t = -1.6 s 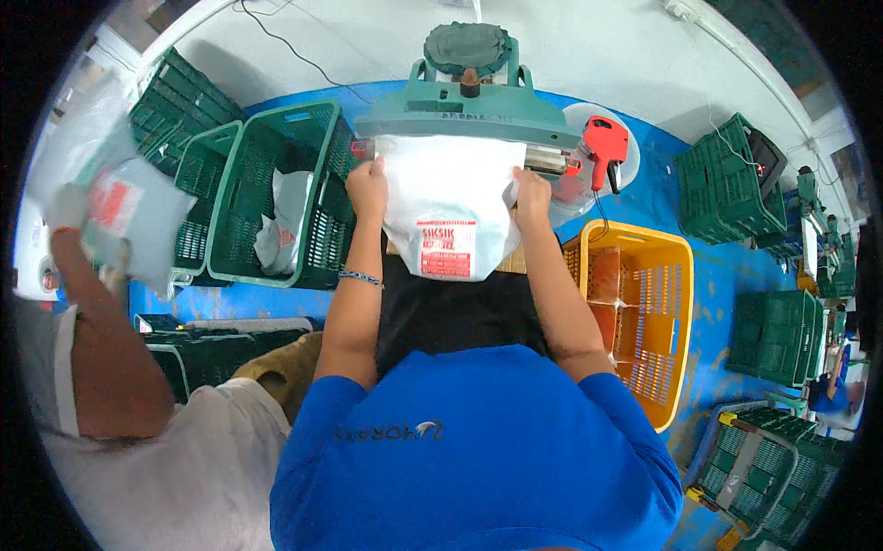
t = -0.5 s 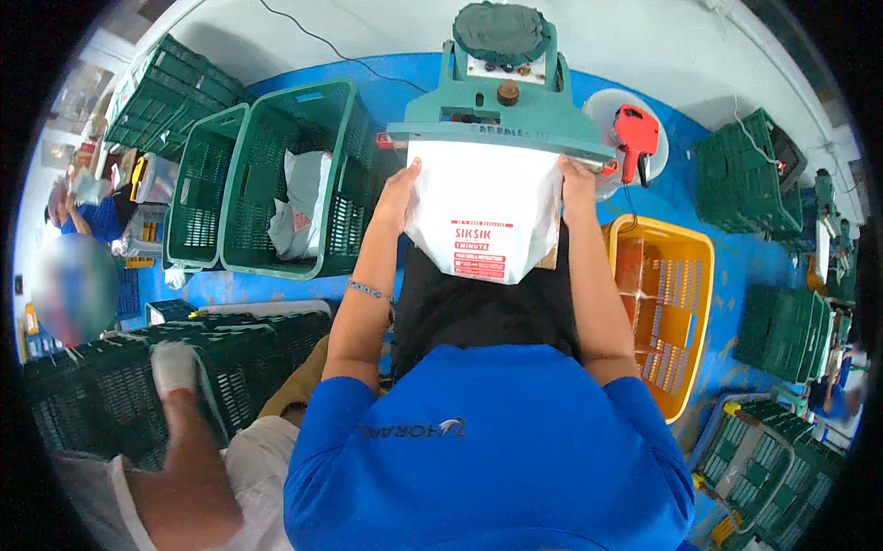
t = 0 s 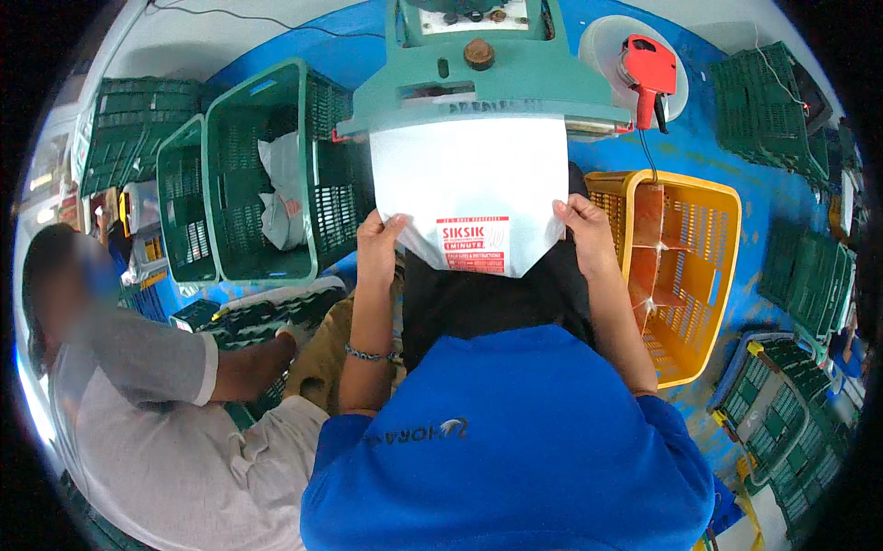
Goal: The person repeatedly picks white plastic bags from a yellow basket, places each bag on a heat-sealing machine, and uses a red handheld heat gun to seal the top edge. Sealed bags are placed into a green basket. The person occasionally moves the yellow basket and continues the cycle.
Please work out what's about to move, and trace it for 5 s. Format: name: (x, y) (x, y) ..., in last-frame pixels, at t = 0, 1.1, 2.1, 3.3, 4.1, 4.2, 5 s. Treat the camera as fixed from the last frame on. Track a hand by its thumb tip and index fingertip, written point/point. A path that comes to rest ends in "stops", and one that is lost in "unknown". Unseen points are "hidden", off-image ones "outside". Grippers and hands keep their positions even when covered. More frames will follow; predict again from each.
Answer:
white plastic bag with red print: (470, 193) (469, 168) (480, 161) (477, 188) (478, 181) stops
red handheld gun tool: (648, 73) (666, 86) (674, 176) (633, 64) stops
left hand: (403, 216)/(402, 203) (421, 183)/(397, 164) (444, 189)/(436, 170) (473, 242)/(457, 216) (477, 241)/(460, 209) (477, 241)/(461, 209) (476, 240)/(452, 203)
right hand: (558, 199)/(556, 210) (652, 118)/(648, 113) (662, 238)/(669, 216) (500, 239)/(527, 198) (500, 237)/(531, 188) stops

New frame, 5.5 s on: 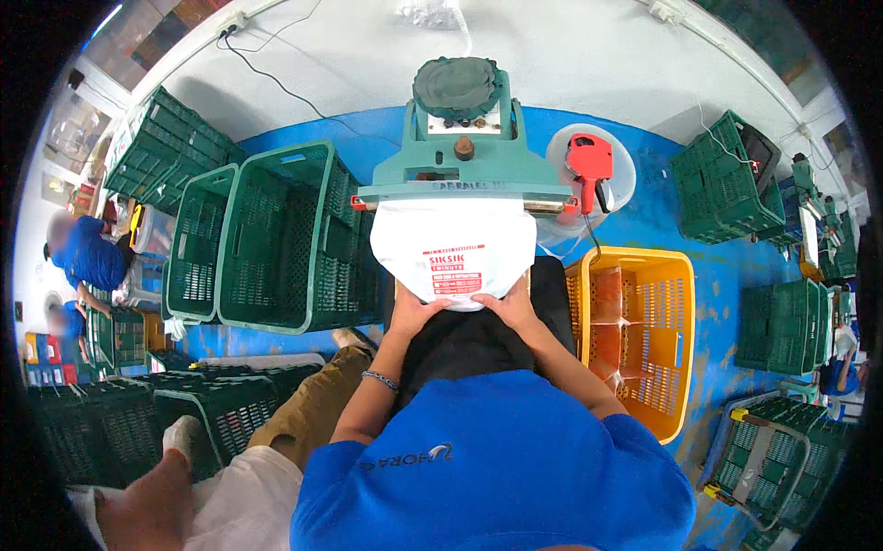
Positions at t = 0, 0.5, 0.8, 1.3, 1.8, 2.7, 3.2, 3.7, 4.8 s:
white plastic bag with red print: (453, 251) (449, 241) (450, 240) (453, 245) (453, 245) (382, 218) (251, 235) (294, 265) hidden
yellow basket with dividers: (633, 337) (633, 337) (633, 337) (633, 337) (633, 337) (633, 337) (632, 366) (625, 426) (610, 534)
left hand: (448, 303)/(427, 269) (445, 299)/(419, 262) (442, 295)/(422, 268) (412, 273)/(399, 248) (372, 196)/(371, 191) (291, 235)/(294, 233) (234, 242)/(231, 235) (286, 210)/(290, 205) (612, 443)/(636, 454)
right hand: (474, 297)/(498, 257) (530, 254)/(544, 230) (525, 199)/(531, 179) (545, 214)/(533, 219) (512, 229)/(509, 227) (545, 246)/(537, 245) (605, 249)/(609, 257) (604, 337)/(604, 344) (556, 517)/(551, 529)

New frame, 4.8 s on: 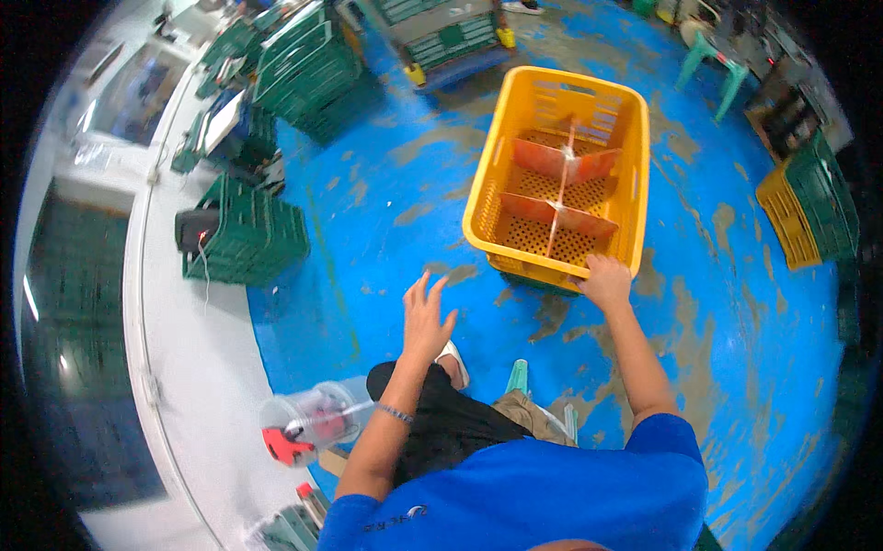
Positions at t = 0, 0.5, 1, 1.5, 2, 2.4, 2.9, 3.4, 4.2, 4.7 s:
yellow basket with dividers: (561, 175) (561, 174) (574, 150) (597, 130) (618, 91) (631, 62) (636, 42) (640, 33) (625, 18) (623, 4)
left hand: (451, 314)/(442, 282) (491, 200)/(476, 181) (494, 161)/(487, 143) (527, 138)/(520, 136) (558, 90)/(551, 91) (578, 49)/(574, 56) (594, 28)/(590, 33) (606, 17)/(603, 21) (596, 4)/(591, 3) (543, 8)/(538, 9)
right hand: (575, 279)/(592, 271) (571, 281)/(585, 276) (577, 250)/(592, 246) (612, 219)/(620, 219) (651, 151)/(653, 155) (669, 103)/(670, 108) (674, 74)/(674, 78) (672, 52)/(672, 56) (640, 26)/(641, 29) (621, 4)/(631, 4)

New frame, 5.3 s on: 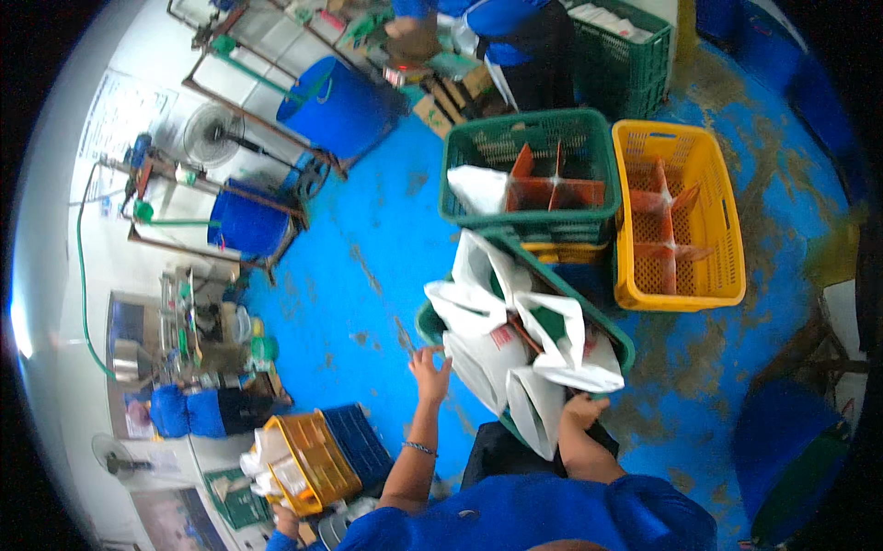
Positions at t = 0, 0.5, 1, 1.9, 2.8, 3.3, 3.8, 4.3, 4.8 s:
green crate of white bags: (521, 344) (516, 334) (526, 338) (464, 288) (464, 288) (464, 288) (464, 288) (471, 296) (493, 311)
white plastic bag with red print: hidden hidden hidden hidden hidden hidden (482, 287) (504, 314) (551, 346)
left hand: (449, 361)/(439, 349) (444, 305)/(445, 308) (343, 404)/(340, 406) (333, 235)/(336, 245) (343, 167)/(340, 174) (356, 114)/(357, 118) (389, 162)/(394, 167) (478, 211)/(483, 213) (531, 262)/(544, 253)
right hand: (589, 395)/(602, 398) (604, 398)/(622, 404) (586, 414)/(602, 418) (429, 262)/(435, 269) (404, 203)/(406, 208) (327, 246)/(327, 247) (351, 276)/(350, 279) (443, 341)/(438, 358) (446, 347)/(440, 354)

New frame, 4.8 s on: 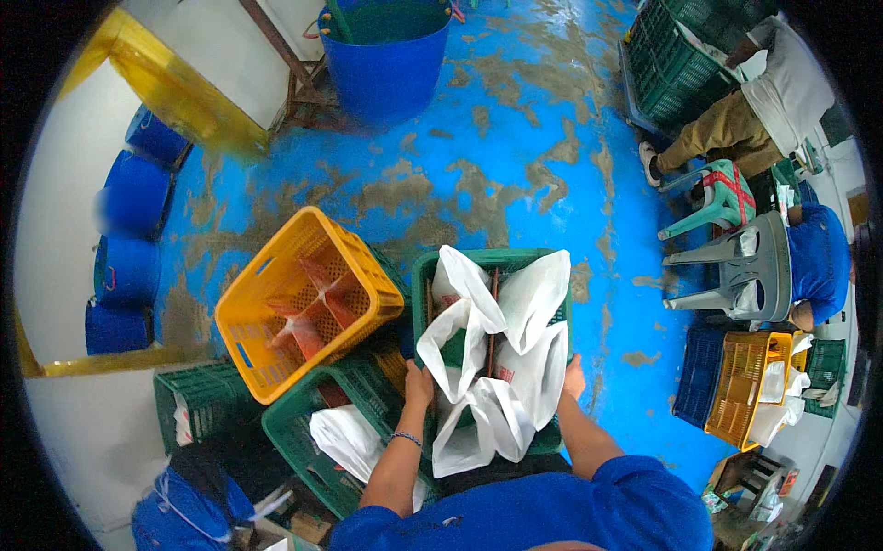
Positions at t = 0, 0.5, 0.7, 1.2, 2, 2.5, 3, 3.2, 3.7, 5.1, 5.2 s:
green crate of white bags: (493, 355) (522, 225) (532, 164) (541, 67) (551, 3) outside outside outside outside outside outside
white plastic bag with red print: (465, 282) (498, 138) (512, 82) (533, 13) outside outside outside outside outside outside outside
left hand: (427, 363)/(412, 358) (458, 221)/(442, 221) (470, 154)/(459, 157) (497, 59)/(488, 60) outside outside outside outside outside outside outside
right hand: (561, 361)/(572, 360) (587, 241)/(594, 249) (589, 189)/(599, 197) (591, 94)/(601, 100) (591, 24)/(597, 28) (598, 11)/(603, 13) (605, 0)/(609, 3) outside outside (628, 2)/(629, 5) (630, 0)/(629, 4)

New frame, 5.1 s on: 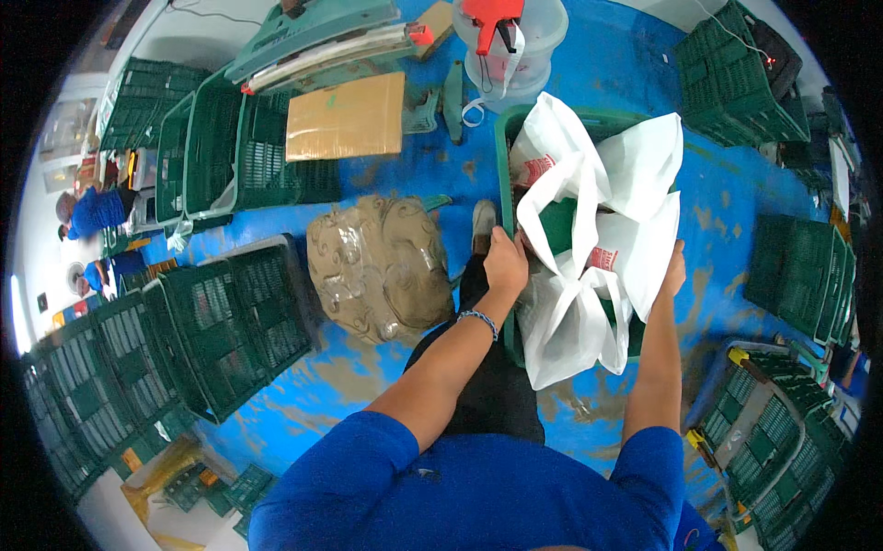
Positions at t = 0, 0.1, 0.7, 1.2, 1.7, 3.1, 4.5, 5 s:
white plastic bag with red print: (552, 138) (557, 136) (547, 139) (547, 139) (547, 139) (547, 170) (202, 99) (190, 87)
left hand: (517, 235)/(502, 235) (520, 237)/(505, 237) (354, 248)/(360, 229) (369, 245)/(375, 218) (346, 184)/(356, 191) (516, 125)/(521, 131) (158, 130)/(151, 121) (141, 115)/(135, 115)
right hand: (669, 246)/(671, 248) (678, 243)/(673, 247) (667, 253)/(666, 263) (673, 264)/(667, 275) (675, 240)/(690, 228) (586, 210)/(586, 207) (253, 51)/(252, 23) (232, 12)/outside

